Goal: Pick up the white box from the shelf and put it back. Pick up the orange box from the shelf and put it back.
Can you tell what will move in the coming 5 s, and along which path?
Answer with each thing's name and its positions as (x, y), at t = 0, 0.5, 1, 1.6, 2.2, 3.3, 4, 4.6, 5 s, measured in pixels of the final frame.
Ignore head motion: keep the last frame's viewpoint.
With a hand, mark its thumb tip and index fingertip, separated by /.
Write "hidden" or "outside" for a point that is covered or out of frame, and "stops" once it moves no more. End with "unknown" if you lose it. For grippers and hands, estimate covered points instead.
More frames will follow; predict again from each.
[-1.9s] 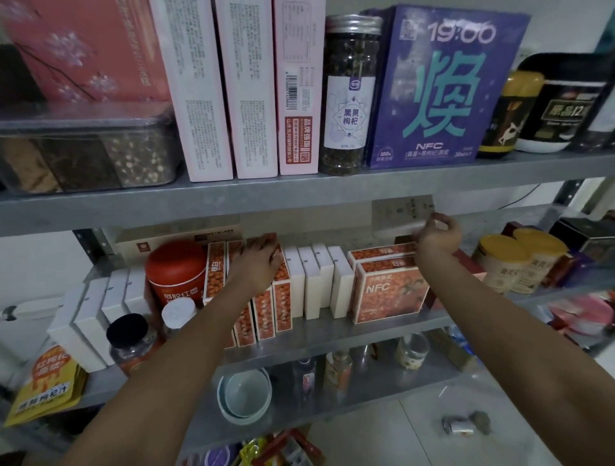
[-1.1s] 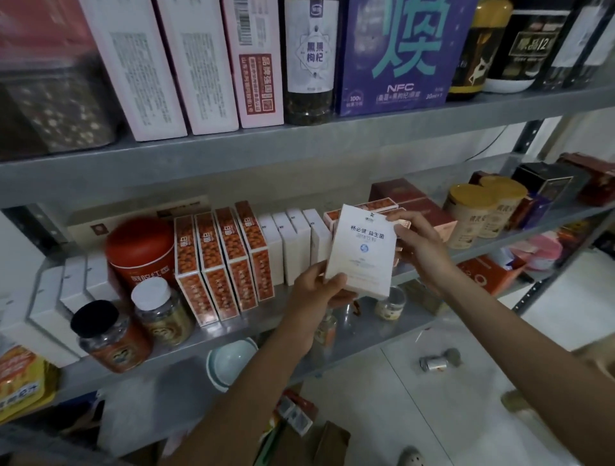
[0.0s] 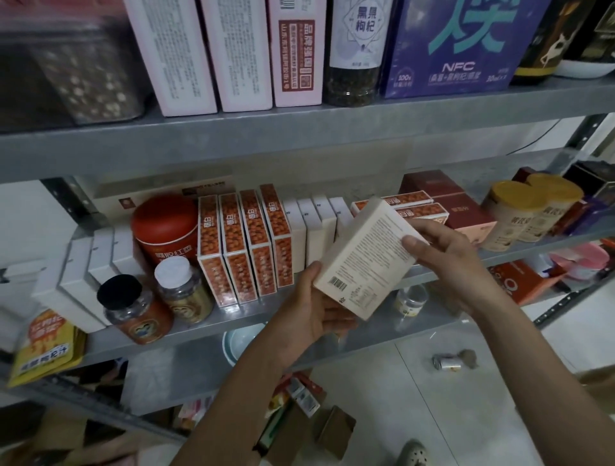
white box with blue logo: (370, 258) (362, 262) (393, 176) (363, 172) (353, 174) (342, 205) (349, 197) stops
orange NFC box: (425, 215) (425, 215) (425, 215) (425, 215) (425, 215) (425, 215) (427, 235) (492, 247) (506, 265)
left hand: (318, 263)/(352, 274) (310, 261)/(323, 264) (340, 207)/(324, 179) (356, 238)/(336, 190) (341, 239)/(320, 205) (340, 231)/(335, 188) (356, 228)/(352, 185) (426, 240)/(423, 246) (451, 258)/(437, 272)
right hand: (403, 238)/(394, 223) (387, 257)/(383, 204) (400, 193)/(416, 182) (367, 173)/(397, 140) (356, 167)/(374, 179) (337, 186)/(338, 183) (423, 235)/(429, 210) (478, 219)/(500, 180) (516, 277)/(490, 269)

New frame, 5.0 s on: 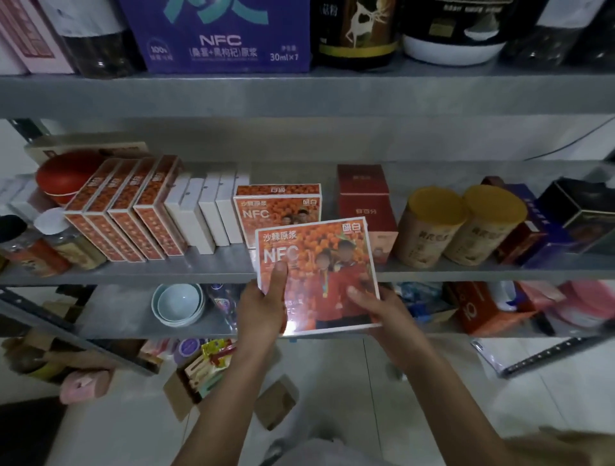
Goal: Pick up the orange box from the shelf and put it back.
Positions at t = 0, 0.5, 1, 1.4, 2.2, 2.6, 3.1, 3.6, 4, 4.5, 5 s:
orange NFC box: (317, 277) (323, 261) (312, 249) (337, 237) (327, 251) (336, 238) (321, 225) (320, 225) (311, 228) (314, 224) (304, 239)
left hand: (278, 258)/(284, 271) (279, 284)/(281, 277) (259, 270)/(270, 261) (296, 283)/(298, 242) (282, 251)/(288, 233) (308, 274)/(303, 241) (262, 247)/(256, 210) (238, 253)/(247, 241) (244, 264)/(259, 253) (244, 256)/(259, 255) (282, 279)/(286, 233)
right hand: (345, 294)/(337, 280) (363, 266)/(343, 263) (365, 268)/(368, 300) (381, 250)/(365, 271) (398, 239)/(392, 273) (390, 240)/(386, 265) (390, 238)/(380, 253) (346, 270)/(345, 247) (330, 281)/(329, 267) (344, 263)/(330, 262) (333, 264)/(317, 276)

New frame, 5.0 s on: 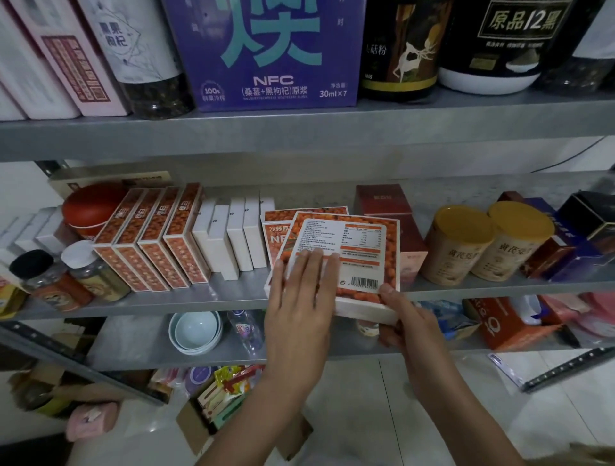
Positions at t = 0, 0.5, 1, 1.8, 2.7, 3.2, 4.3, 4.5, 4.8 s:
orange NFC box: (338, 263) (350, 281) (338, 278) (330, 279) (290, 280) (273, 294) (317, 245) stops
orange NFC box: (283, 228) (283, 228) (283, 228) (283, 228) (283, 228) (310, 245) (432, 265) (415, 270) (384, 278)
left hand: (321, 306)/(326, 259) (336, 308)/(331, 270) (359, 319)/(353, 285) (292, 298)/(252, 264) (246, 310)/(252, 273) (239, 322)/(247, 284) (310, 245)/(315, 203) (300, 252)/(307, 212) (327, 277)/(334, 275)
right hand: (383, 291)/(360, 302) (394, 262)/(380, 267) (388, 260)/(369, 272) (368, 294)/(376, 265) (331, 229)/(339, 195) (338, 243)/(339, 222) (456, 239)/(449, 240) (437, 247)/(429, 250) (409, 260)/(403, 263)

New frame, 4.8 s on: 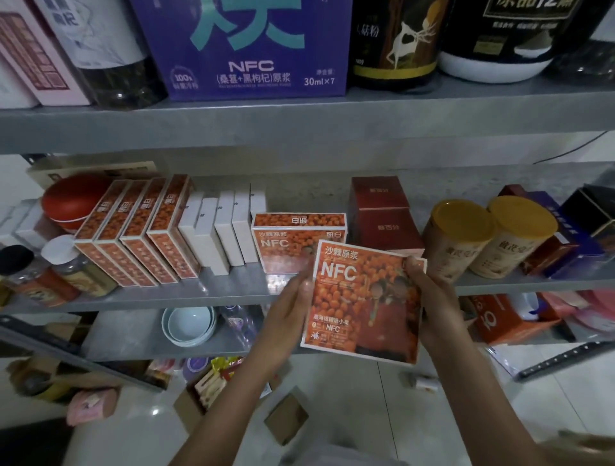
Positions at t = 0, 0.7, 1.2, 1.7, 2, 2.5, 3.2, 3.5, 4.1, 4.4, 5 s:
orange NFC box: (364, 302) (340, 324) (346, 312) (351, 325) (341, 327) (318, 322) (324, 310) (375, 315) (349, 333) (319, 312) (313, 270)
left hand: (315, 279)/(323, 275) (324, 319)/(310, 288) (322, 342)/(317, 310) (338, 325)/(308, 265) (347, 312)/(312, 303) (265, 276)/(289, 299) (326, 339)/(332, 297) (357, 349)/(350, 299) (359, 335)/(351, 254) (303, 314)/(282, 277) (306, 281)/(289, 208)
right hand: (403, 261)/(396, 263) (366, 293)/(361, 286) (425, 272)/(387, 273) (441, 272)/(383, 298) (397, 264)/(352, 292) (345, 297)/(338, 280) (364, 272)/(345, 282) (428, 261)/(395, 263) (385, 260)/(375, 293) (348, 313)/(352, 260) (328, 274)/(340, 254)

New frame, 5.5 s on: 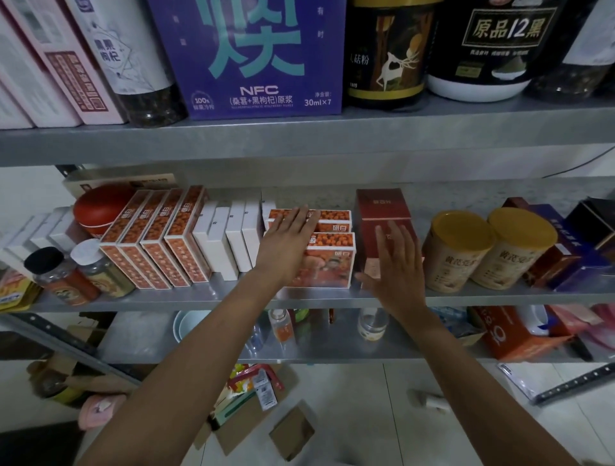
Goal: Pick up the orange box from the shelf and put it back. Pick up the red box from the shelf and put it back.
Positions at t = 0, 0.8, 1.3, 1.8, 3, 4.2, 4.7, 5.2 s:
red cube box: (388, 248) (386, 269) (389, 309) (362, 338) (359, 341) (438, 310) (415, 292) (437, 277)
left hand: (323, 256)/(316, 205) (326, 253)/(315, 207) (401, 338)/(370, 261) (358, 346)/(336, 305) (373, 352)/(345, 310) (411, 338)/(367, 256) (385, 300)/(362, 262) (428, 346)/(369, 230)
right hand: (354, 278)/(382, 229) (369, 285)/(391, 256) (390, 301)/(403, 273) (384, 306)/(402, 275) (378, 314)/(388, 293) (432, 333)/(436, 265) (433, 328)/(424, 280) (456, 306)/(429, 293)

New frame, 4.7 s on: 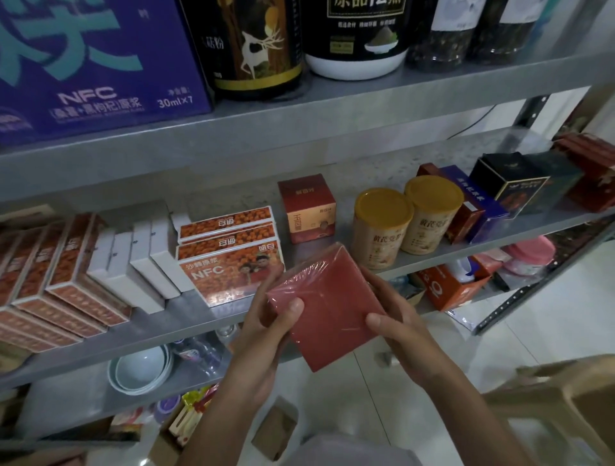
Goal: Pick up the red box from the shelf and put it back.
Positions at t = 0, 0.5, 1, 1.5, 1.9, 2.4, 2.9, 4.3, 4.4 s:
red cube box: (327, 306) (345, 284) (331, 301) (339, 281) (323, 274) (323, 290) (338, 280) (344, 267) (342, 276)
left hand: (310, 309)/(287, 267) (361, 345)/(280, 235) (304, 304)/(278, 260) (334, 333)/(290, 256) (313, 282)/(288, 247) (287, 261)/(315, 277) (346, 307)/(303, 250) (296, 261)/(333, 264) (296, 262)/(336, 271)
right hand: (361, 327)/(353, 269) (381, 297)/(356, 286) (359, 334)/(350, 279) (367, 293)/(356, 278) (362, 301)/(357, 278) (345, 323)/(349, 220) (352, 279)/(375, 239) (354, 314)/(373, 240) (371, 313)/(367, 236)

